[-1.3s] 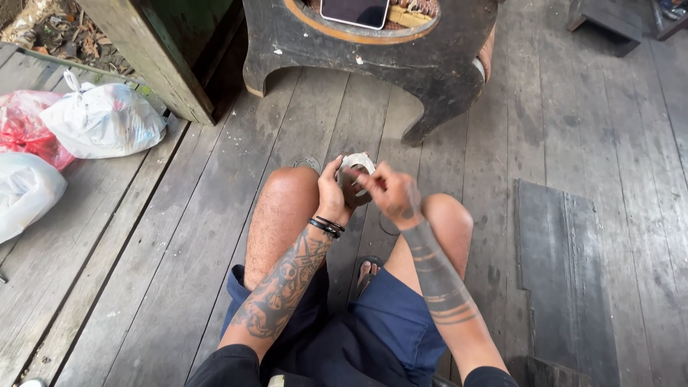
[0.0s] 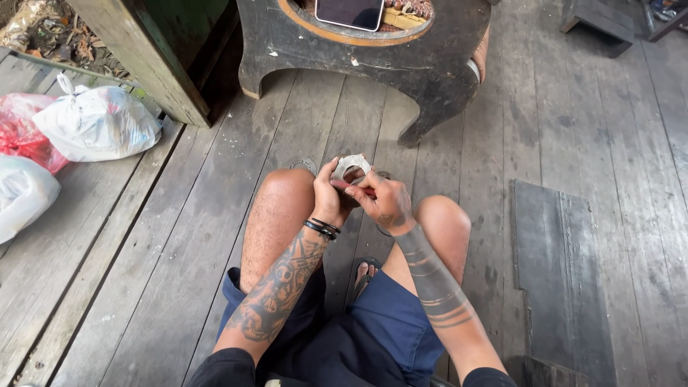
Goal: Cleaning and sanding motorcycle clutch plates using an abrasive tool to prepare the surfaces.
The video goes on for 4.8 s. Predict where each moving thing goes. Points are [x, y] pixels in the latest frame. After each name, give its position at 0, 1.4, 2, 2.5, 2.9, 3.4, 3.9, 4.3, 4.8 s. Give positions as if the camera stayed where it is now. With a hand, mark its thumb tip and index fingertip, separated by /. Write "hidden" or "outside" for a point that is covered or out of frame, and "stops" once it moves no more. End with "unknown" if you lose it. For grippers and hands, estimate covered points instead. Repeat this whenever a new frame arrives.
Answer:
red-handled abrasive tool: [350, 188] [373, 173] [375, 171] [367, 173] [376, 169] [362, 183] [366, 180] [359, 187] [368, 179]
right hand: [349, 189]/[364, 191] [365, 170]/[377, 177] [367, 168]/[380, 177] [362, 171]/[375, 177] [367, 168]/[382, 176] [354, 181]/[366, 185] [356, 180]/[369, 181] [353, 188]/[367, 189] [358, 179]/[372, 182]

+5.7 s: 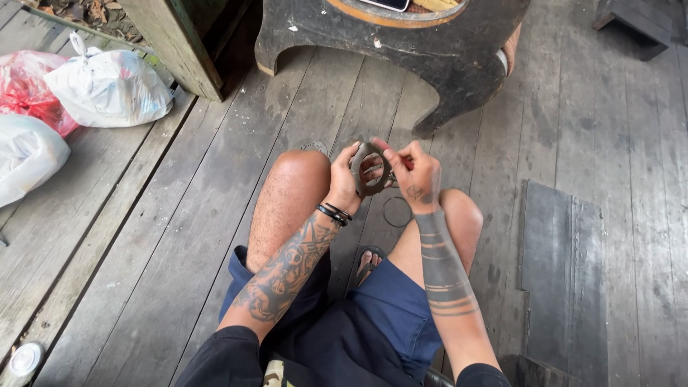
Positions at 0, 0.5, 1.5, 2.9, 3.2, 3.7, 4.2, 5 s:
ring-shaped metal clutch plate: [371, 169] [371, 170] [375, 171] [369, 171] [368, 201] [342, 269] [293, 181] [374, 116]
red-handled abrasive tool: [391, 153] [388, 158] [395, 154] [384, 164] [392, 182] [489, 194] [575, 213] [413, 93]
left hand: [355, 142]/[373, 148] [357, 141]/[375, 151] [361, 142]/[377, 150] [355, 143]/[371, 156] [355, 170]/[377, 179] [326, 226]/[378, 232] [253, 131]/[323, 131] [354, 77]/[389, 88]
right hand: [386, 152]/[399, 160] [379, 155]/[389, 162] [389, 151]/[400, 161] [378, 162]/[391, 171] [384, 184]/[401, 187] [488, 190]/[490, 199] [551, 214]/[576, 213] [408, 96]/[408, 81]

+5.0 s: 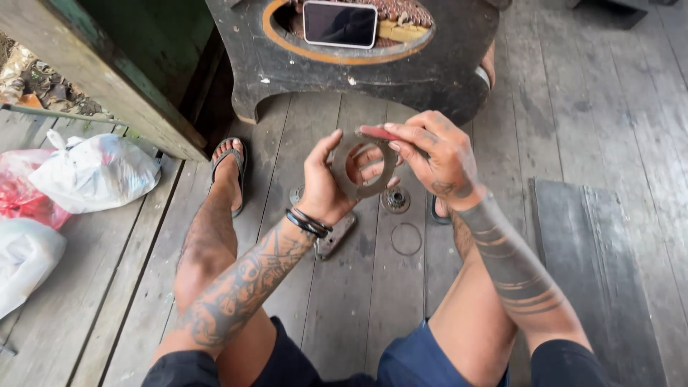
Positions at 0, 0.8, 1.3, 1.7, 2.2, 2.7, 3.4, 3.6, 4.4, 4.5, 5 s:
ring-shaped metal clutch plate: [363, 164] [374, 164] [385, 165] [388, 166] [386, 169] [385, 171] stops
red-handled abrasive tool: [396, 138] [397, 150] [418, 128] [411, 148] [415, 141] [415, 141] [418, 134] [411, 144] [414, 138] stops
left hand: [334, 132]/[372, 132] [351, 134]/[377, 144] [361, 140]/[388, 141] [365, 140]/[379, 156] [364, 145]/[391, 147] stops
right hand: [391, 142]/[388, 127] [376, 161]/[374, 149] [400, 136]/[401, 127] [389, 158]/[388, 152] [396, 149]/[394, 142] [395, 146]/[395, 142] [398, 138]/[398, 132] [395, 148]/[391, 142] stops

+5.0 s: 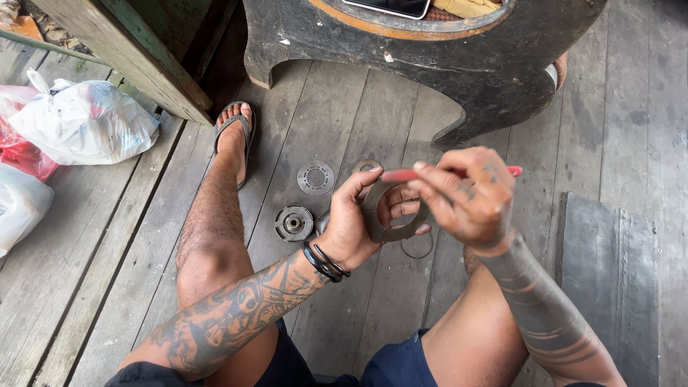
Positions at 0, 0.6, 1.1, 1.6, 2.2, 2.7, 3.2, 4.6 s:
red-handled abrasive tool: [446, 173] [435, 184] [443, 178] [450, 172] [437, 187] [444, 182] [450, 175] [451, 177]
right hand: [418, 175]/[418, 167] [408, 188]/[406, 179] [415, 179]/[416, 173] [421, 174]/[422, 165] [409, 190]/[409, 181] [416, 184]/[417, 176] [422, 177]/[424, 167] [422, 179]/[427, 172]

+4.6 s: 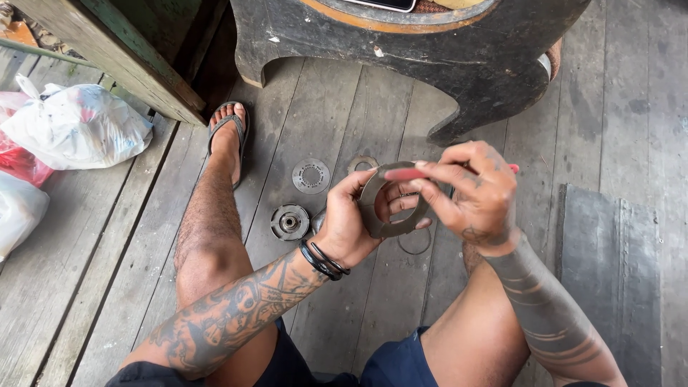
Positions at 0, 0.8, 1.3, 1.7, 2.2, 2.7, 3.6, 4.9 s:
red-handled abrasive tool: [445, 172] [436, 186] [432, 198] [434, 196] [447, 179] [426, 203] [425, 209] [434, 203]
left hand: [372, 165]/[406, 169] [382, 169]/[406, 167] [385, 161]/[400, 184] [378, 169]/[401, 172] [375, 172]/[414, 175] [378, 172]/[405, 176] stops
right hand: [416, 175]/[420, 168] [409, 191]/[410, 181] [403, 204]/[405, 195] [406, 203]/[407, 195] [424, 183]/[428, 172] [399, 211]/[399, 200] [400, 213]/[400, 204] [405, 207]/[407, 200]

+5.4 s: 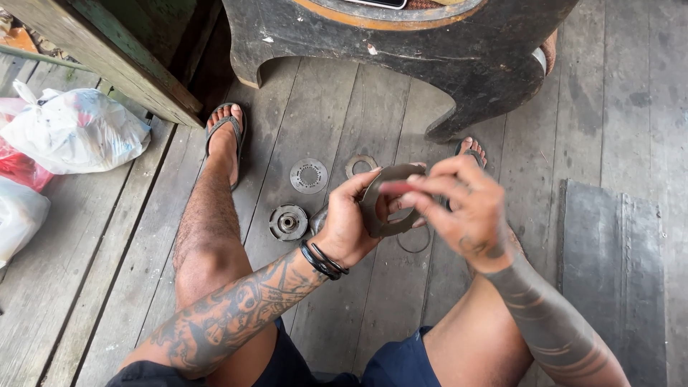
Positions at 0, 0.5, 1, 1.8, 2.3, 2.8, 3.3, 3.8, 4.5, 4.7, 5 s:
red-handled abrasive tool: [432, 189] [424, 199] [434, 181] [427, 198] [432, 189] [424, 198] [433, 181] [415, 211] [421, 203] [426, 195] [426, 193]
left hand: [373, 167]/[405, 172] [383, 164]/[402, 176] [374, 168]/[404, 174] [380, 168]/[402, 174] [378, 174]/[403, 180] [385, 162]/[393, 187] [374, 171]/[405, 175] [375, 170]/[401, 178] [378, 163]/[398, 172] [375, 164]/[398, 169] [376, 164]/[389, 179]
right hand: [408, 194]/[412, 183] [400, 204]/[400, 193] [412, 185]/[415, 175] [400, 205]/[402, 193] [409, 191]/[411, 179] [398, 203]/[400, 191] [412, 183]/[416, 173] [392, 216]/[390, 205] [395, 208]/[397, 199] [402, 201]/[403, 190] [402, 197]/[404, 184]

